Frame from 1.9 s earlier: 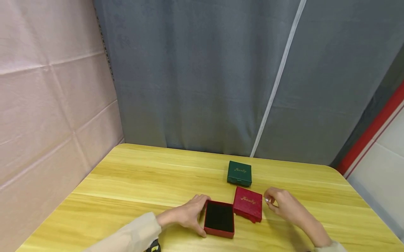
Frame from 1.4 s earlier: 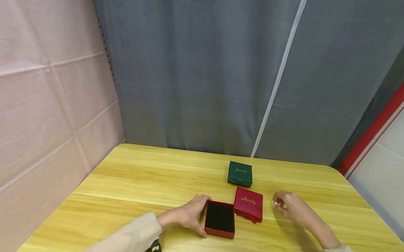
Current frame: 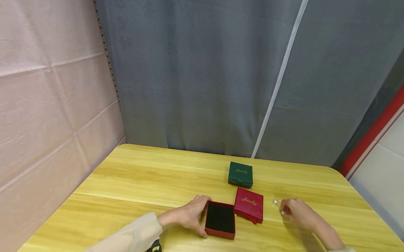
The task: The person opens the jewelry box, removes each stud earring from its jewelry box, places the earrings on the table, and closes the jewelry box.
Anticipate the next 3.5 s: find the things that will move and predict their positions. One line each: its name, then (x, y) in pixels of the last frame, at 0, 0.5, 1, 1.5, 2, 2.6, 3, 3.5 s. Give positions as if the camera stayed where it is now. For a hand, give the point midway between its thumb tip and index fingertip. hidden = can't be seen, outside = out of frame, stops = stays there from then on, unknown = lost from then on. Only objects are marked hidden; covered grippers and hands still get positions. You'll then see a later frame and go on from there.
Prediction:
right hand: (283, 216) (283, 217) (283, 217) (282, 214) (274, 204) (259, 201) (251, 204) (250, 210)

